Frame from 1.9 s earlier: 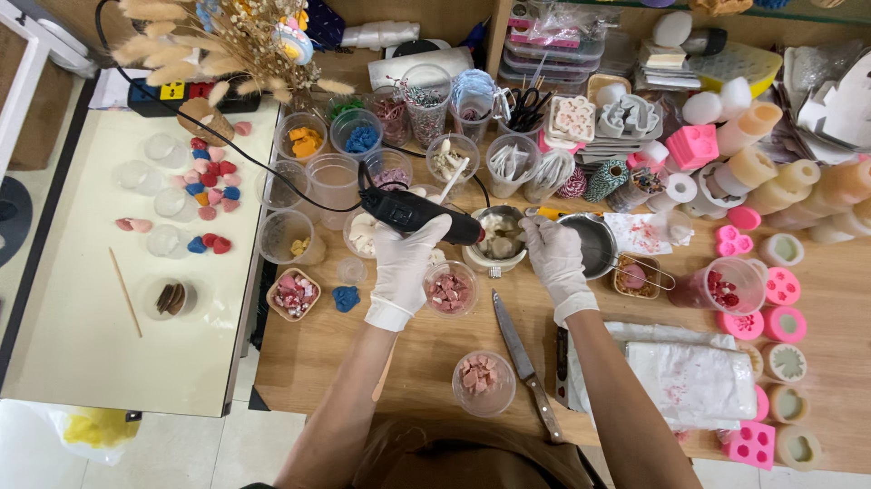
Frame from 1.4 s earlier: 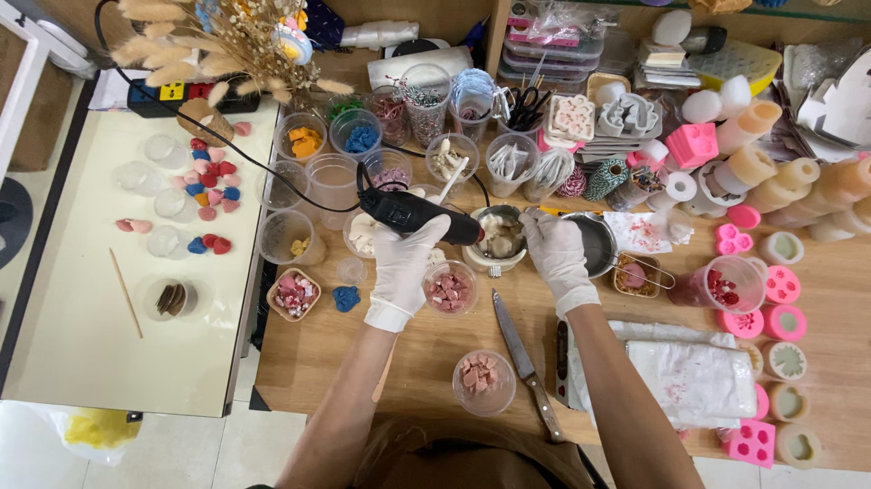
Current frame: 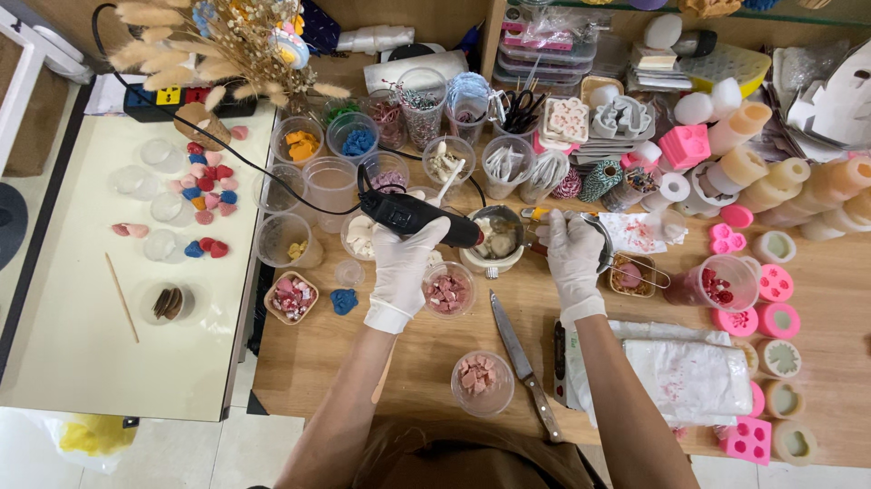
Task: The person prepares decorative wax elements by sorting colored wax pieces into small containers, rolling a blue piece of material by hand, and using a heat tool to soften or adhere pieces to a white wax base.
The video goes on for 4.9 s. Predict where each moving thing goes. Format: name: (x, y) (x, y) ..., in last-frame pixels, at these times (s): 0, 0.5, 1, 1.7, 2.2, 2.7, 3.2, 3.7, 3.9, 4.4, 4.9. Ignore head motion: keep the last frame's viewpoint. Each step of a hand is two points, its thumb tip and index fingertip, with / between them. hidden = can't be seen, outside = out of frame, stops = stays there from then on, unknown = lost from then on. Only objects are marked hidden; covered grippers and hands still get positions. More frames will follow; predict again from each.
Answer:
thin gold stirring spoon: (531, 227) (524, 233) (527, 231) (520, 228) (519, 229) (517, 229) (521, 227) (517, 235) stops
right hand: (555, 211)/(545, 220) (540, 216)/(541, 222) (561, 216)/(551, 224) (532, 211)/(537, 214) (525, 210)/(533, 211) (522, 210)/(526, 213) (548, 205)/(541, 213) (534, 219)/(533, 221) (532, 211)/(528, 217) (531, 209)/(531, 223) (526, 219)/(528, 219)

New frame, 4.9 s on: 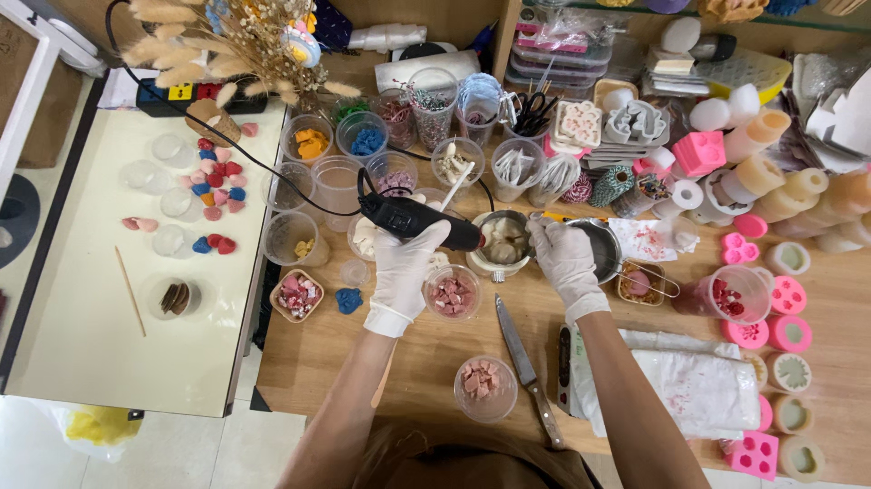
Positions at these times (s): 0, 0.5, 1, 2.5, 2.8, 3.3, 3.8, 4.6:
black heat gun: (416, 220) (413, 223) (415, 225) (411, 225) (410, 222) (406, 222) (410, 226) (404, 236)
left hand: (442, 228)/(424, 203) (440, 231)/(422, 207) (440, 232)/(422, 206) (435, 230)/(418, 206) (436, 229)/(417, 205) (433, 228)/(415, 204) (433, 233)/(420, 212) (430, 241)/(416, 218)
right hand: (534, 225)/(535, 225) (538, 219)/(540, 226) (529, 223)/(531, 223) (520, 233)/(527, 240) (519, 232)/(524, 237) (527, 225)/(530, 229) (555, 229)/(567, 218) (565, 244)/(566, 223)

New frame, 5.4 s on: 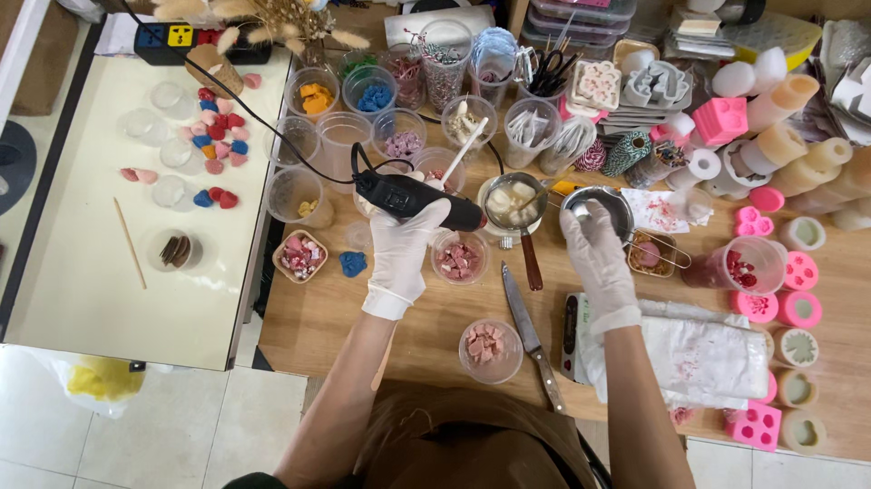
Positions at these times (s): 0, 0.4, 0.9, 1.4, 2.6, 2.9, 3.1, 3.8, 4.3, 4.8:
thin gold stirring spoon: (536, 194) (539, 197) (526, 192) (536, 213) (550, 201) (547, 195) (529, 200) (528, 207) (540, 196) (540, 188)
right hand: (565, 218)/(588, 204) (542, 190)/(575, 169) (538, 164)/(535, 165) (549, 206)/(542, 201) (591, 199)/(579, 203) (578, 194)/(568, 192) (542, 204)/(537, 199) (533, 202)/(535, 200) (565, 186)/(557, 190) (561, 186)/(557, 190)

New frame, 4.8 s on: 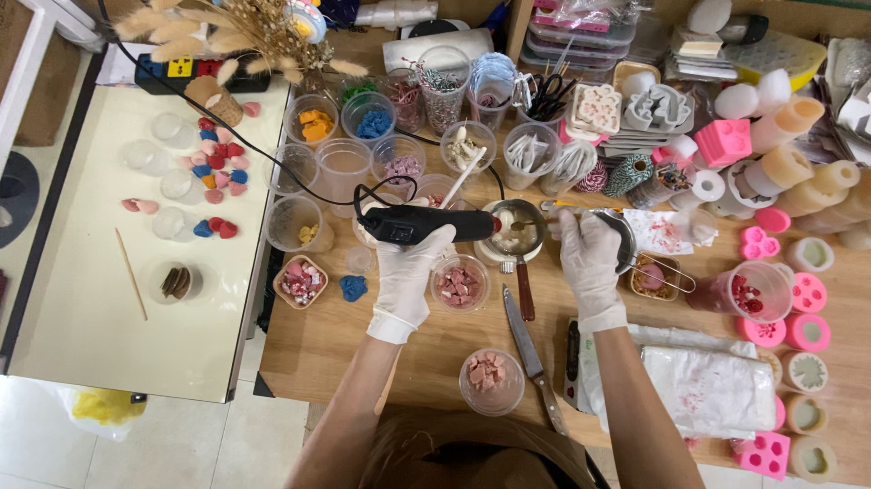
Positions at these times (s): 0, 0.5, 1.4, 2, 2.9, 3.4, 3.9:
thin gold stirring spoon: (542, 223) (531, 232) (526, 238) (542, 249) (553, 231) (540, 234) (532, 238)
left hand: (446, 234)/(422, 207) (448, 234)/(430, 212) (452, 235)/(432, 213) (451, 235)/(435, 217) (458, 236)/(443, 214) (456, 233)/(441, 216) (451, 234)/(429, 207)
right hand: (564, 214)/(560, 218) (548, 218)/(545, 215) (535, 228)/(535, 227) (578, 237)/(564, 243) (582, 224)/(571, 222) (561, 226)/(556, 225) (544, 231)/(550, 234)

